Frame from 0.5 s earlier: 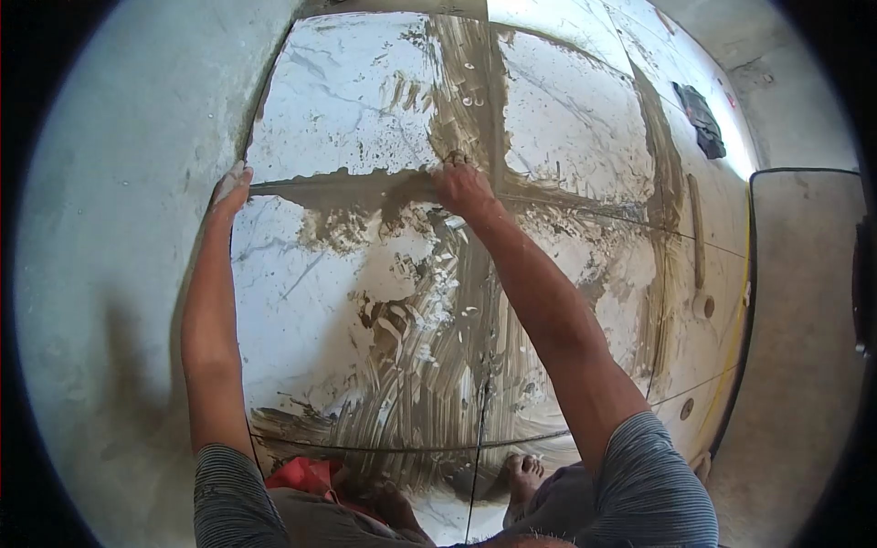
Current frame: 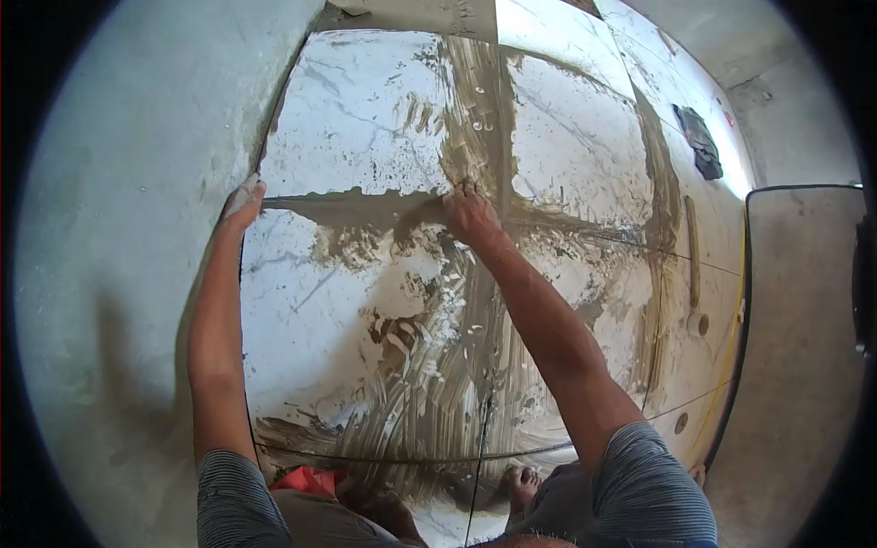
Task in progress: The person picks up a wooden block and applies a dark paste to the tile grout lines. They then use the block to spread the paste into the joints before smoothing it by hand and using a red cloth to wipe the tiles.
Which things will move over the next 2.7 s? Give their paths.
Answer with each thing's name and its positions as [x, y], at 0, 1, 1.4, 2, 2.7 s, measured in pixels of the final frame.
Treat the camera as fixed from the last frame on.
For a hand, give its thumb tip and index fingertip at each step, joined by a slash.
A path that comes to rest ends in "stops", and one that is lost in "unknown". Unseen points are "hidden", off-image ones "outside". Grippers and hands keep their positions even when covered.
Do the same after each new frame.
red cloth: [307, 481] [307, 481] [307, 481] [307, 481] [322, 507]
left hand: [261, 172]/[252, 166] [265, 178]/[257, 172] [263, 179]/[256, 171] [268, 238]/[256, 222] [312, 542]/[305, 534]
right hand: [443, 198]/[453, 189] [450, 205]/[450, 204] [448, 203]/[453, 204] [451, 208]/[452, 205] [579, 404]/[576, 406]

